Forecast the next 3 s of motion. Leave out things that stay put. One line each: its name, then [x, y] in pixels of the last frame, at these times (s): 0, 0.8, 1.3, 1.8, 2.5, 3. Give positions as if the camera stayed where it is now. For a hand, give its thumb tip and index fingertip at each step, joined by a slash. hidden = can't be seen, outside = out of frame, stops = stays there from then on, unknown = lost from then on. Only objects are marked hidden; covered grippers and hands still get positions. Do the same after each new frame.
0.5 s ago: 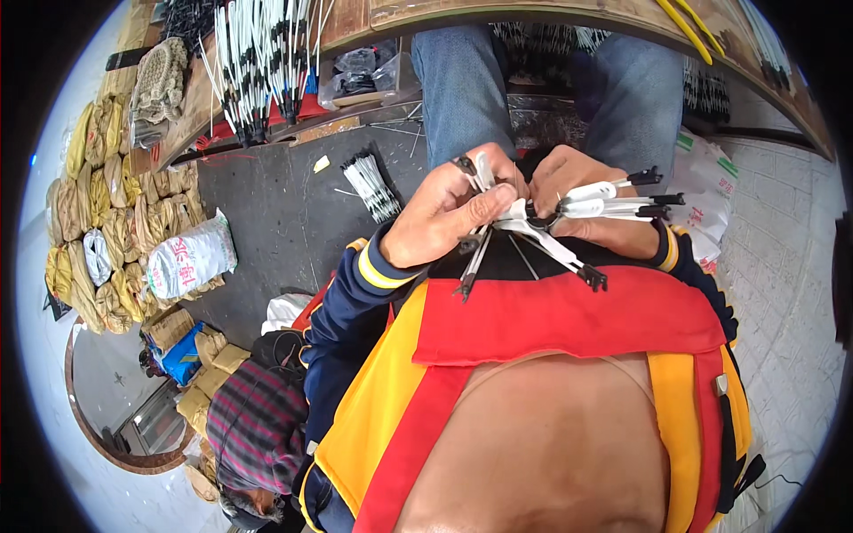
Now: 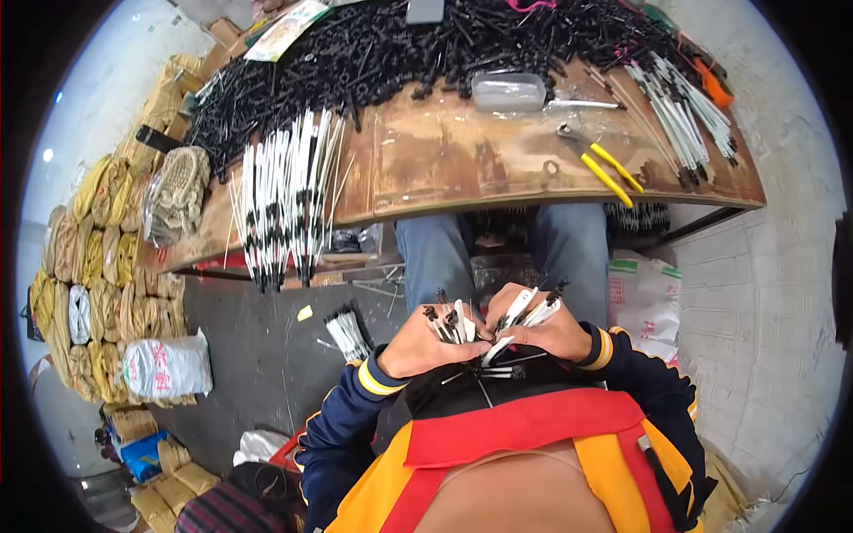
white umbrella rib assembly with black tips: [490, 336] [474, 294] [490, 301] [505, 343] [504, 369] [501, 371]
left hand: [485, 353]/[480, 343] [462, 299]/[475, 285] [473, 312]/[484, 296] [489, 364]/[490, 333] [489, 382]/[492, 361] [488, 381]/[483, 356]
right hand: [501, 340]/[494, 330] [556, 61]/[556, 69] [531, 28]/[545, 33] [517, 324]/[501, 303] [515, 320]/[504, 328] [509, 354]/[501, 345]

